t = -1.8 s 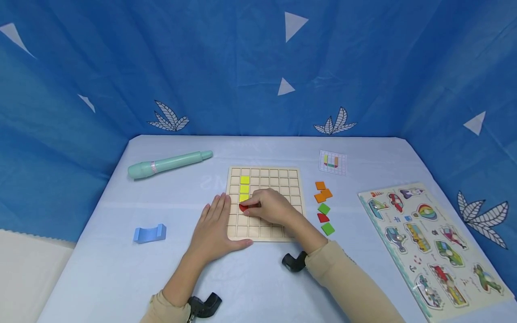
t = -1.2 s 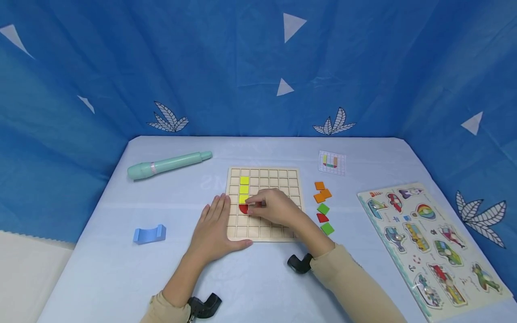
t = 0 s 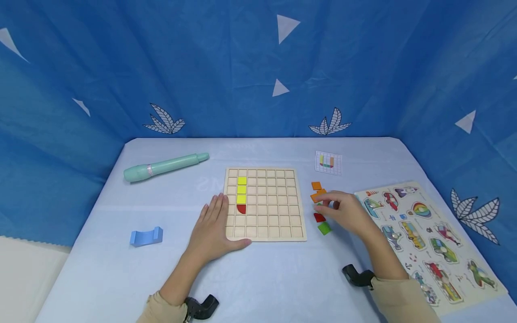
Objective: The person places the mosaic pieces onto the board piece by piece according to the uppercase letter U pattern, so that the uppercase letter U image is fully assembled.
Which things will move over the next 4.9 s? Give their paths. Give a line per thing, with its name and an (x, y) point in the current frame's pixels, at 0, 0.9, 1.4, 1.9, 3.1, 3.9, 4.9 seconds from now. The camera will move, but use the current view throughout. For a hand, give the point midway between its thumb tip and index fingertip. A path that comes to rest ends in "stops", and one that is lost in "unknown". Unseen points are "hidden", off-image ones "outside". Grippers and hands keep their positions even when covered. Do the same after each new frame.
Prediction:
green square tile: (320, 208) (320, 208) (320, 208) (320, 207) (315, 204) (274, 200) (252, 206)
right hand: (315, 207) (322, 207) (322, 208) (322, 210) (316, 204) (273, 200) (251, 207)

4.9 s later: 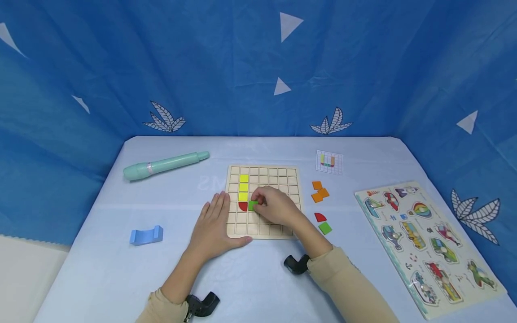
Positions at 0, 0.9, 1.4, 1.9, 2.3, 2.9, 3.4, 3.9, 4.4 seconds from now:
right hand: (252, 206) (251, 209) (260, 205) (287, 206) (318, 210) (328, 217) (326, 219) (324, 224) (323, 230)

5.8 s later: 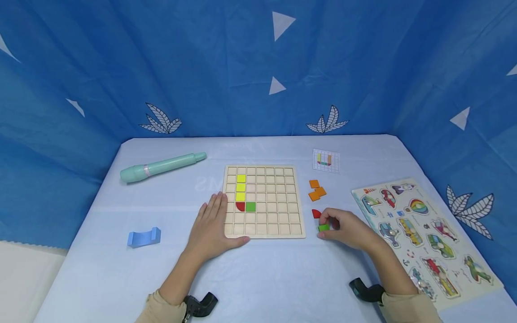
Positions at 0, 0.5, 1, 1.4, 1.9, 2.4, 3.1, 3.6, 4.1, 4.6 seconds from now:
green square tile: (324, 228) (322, 224) (309, 209) (290, 201) (271, 203) (262, 204) stops
right hand: (321, 234) (317, 229) (304, 214) (286, 205) (267, 205) (259, 206) (258, 207) (258, 209) (271, 212) (299, 211)

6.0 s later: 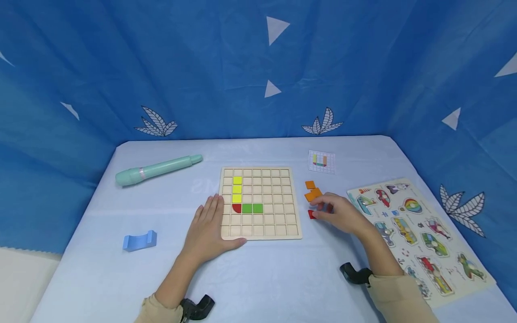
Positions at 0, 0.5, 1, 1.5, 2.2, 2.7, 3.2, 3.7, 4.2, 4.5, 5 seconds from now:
red quarter-circle tile: (312, 214) (312, 214) (314, 214) (317, 215) (314, 212) (295, 204) (274, 204) (269, 204) stops
right hand: (312, 213) (312, 216) (312, 218) (315, 221) (313, 217) (293, 209) (271, 209) (265, 210) stops

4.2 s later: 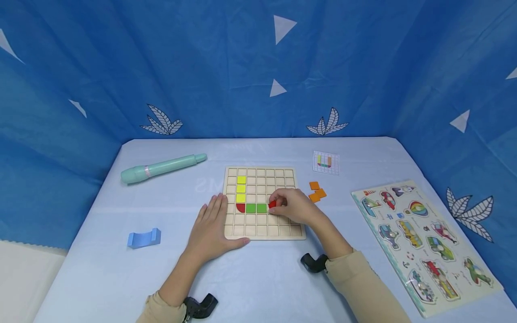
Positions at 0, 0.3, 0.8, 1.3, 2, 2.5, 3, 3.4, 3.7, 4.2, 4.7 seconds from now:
right hand: (268, 210) (268, 210) (268, 211) (268, 212) (281, 202) (304, 196) (315, 197) stops

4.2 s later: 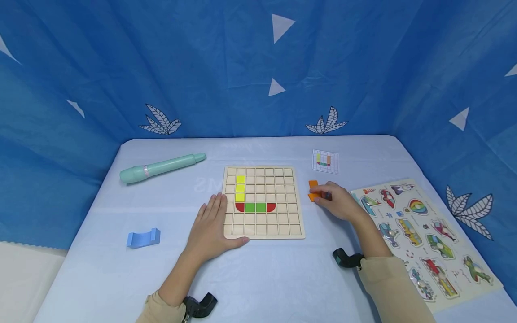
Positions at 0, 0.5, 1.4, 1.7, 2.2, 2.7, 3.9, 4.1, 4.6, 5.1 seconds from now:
orange square tile: (313, 196) (316, 195) (294, 191) (281, 191) (273, 193) (271, 194) stops
right hand: (313, 197) (316, 197) (293, 190) (280, 191) (270, 192) (268, 194) stops

